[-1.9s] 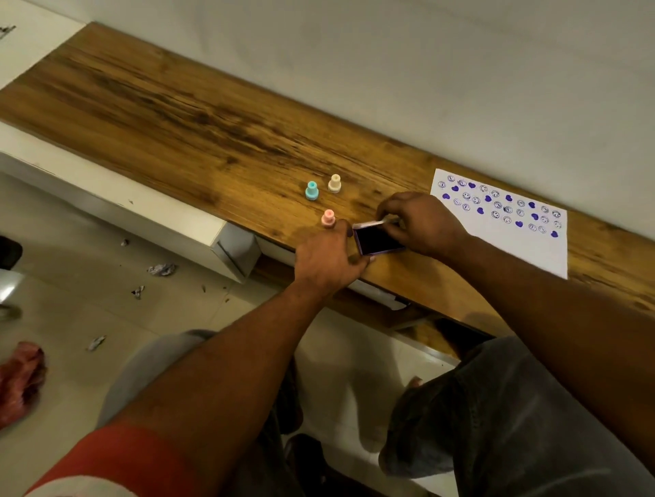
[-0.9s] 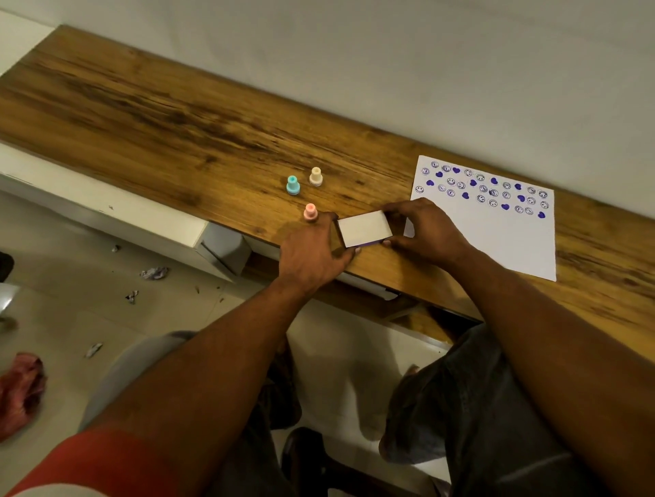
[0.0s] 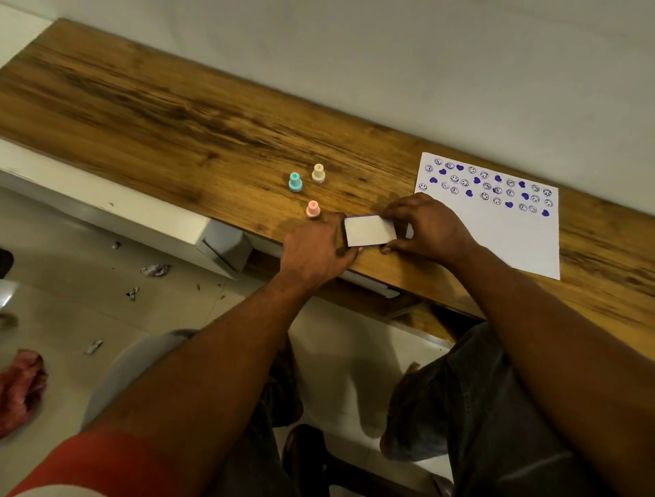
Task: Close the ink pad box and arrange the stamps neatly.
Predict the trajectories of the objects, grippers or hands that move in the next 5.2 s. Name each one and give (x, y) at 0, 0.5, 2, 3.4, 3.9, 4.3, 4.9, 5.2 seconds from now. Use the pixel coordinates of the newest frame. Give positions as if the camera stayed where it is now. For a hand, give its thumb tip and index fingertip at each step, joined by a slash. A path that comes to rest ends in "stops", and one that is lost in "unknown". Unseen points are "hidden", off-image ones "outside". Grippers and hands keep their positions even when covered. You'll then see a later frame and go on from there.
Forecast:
white and purple ink pad box: (369, 231) (372, 230) (388, 139) (387, 148) (402, 148) (402, 135) (398, 127) (398, 127)
left hand: (359, 242)/(340, 210) (367, 247)/(342, 225) (383, 209)/(369, 208) (389, 204)/(374, 167) (391, 208)/(374, 169) (394, 206)/(377, 156) (391, 203)/(367, 161) (391, 201)/(367, 160)
right hand: (382, 247)/(382, 211) (386, 240)/(378, 208) (381, 175)/(395, 134) (381, 195)/(383, 154) (382, 199)/(391, 158) (380, 189)/(396, 145) (379, 174)/(398, 132) (378, 177)/(397, 132)

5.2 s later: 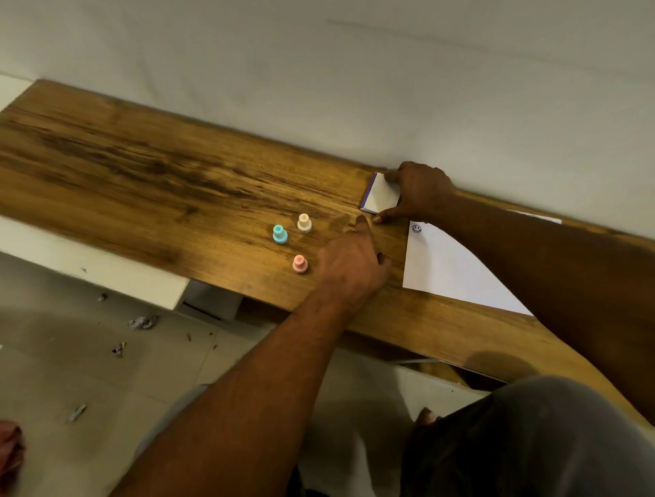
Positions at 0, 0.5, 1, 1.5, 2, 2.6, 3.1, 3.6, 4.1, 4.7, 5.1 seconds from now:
cream stamp: (304, 222) (304, 222) (304, 222) (320, 196) (362, 169) stops
turquoise stamp: (279, 235) (279, 235) (279, 235) (281, 233) (291, 230) (316, 220) (362, 179) stops
pink stamp: (300, 264) (300, 264) (300, 264) (300, 264) (300, 264) (300, 264) (300, 264) (300, 264) (318, 225) (356, 197) (355, 200)
stamped sheet of paper: (476, 265) (476, 265) (476, 265) (476, 265) (476, 265) (476, 265) (476, 265) (476, 265) (476, 265) (476, 265) (491, 257)
left hand: (383, 250)/(354, 208) (371, 236)/(344, 200) (269, 231)/(249, 205) (282, 235)/(274, 221) (292, 233)/(282, 219) (297, 240)/(302, 209) (288, 230)/(290, 202) (279, 231)/(281, 201) (276, 230)/(277, 203) (282, 229)/(283, 203) (394, 284)/(391, 252)
right hand: (368, 224)/(385, 173) (371, 212)/(398, 157) (306, 223)/(302, 196) (315, 202)/(319, 190) (355, 174)/(369, 167) (314, 228)/(314, 210) (355, 180)/(367, 172) (340, 185)/(355, 176) (313, 225)/(318, 214) (347, 195)/(362, 184) (547, 233)/(556, 220)

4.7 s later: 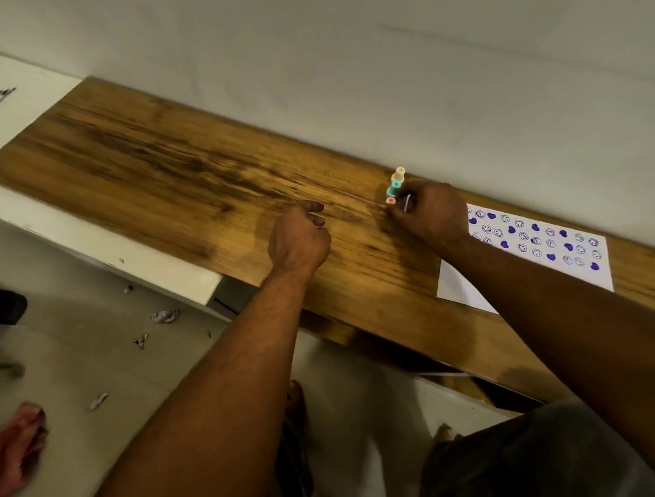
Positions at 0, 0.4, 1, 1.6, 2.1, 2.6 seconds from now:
stamped sheet of paper: (526, 262) (529, 271) (539, 269) (531, 270) (525, 271) (519, 272)
left hand: (317, 231)/(319, 206) (430, 293)/(427, 261) (443, 335)/(444, 295) (448, 332)/(439, 290) stops
right hand: (384, 200)/(399, 190) (594, 250)/(602, 237) (620, 275)/(614, 255) (622, 276)/(616, 258) (620, 276)/(616, 261) (624, 280)/(631, 257)

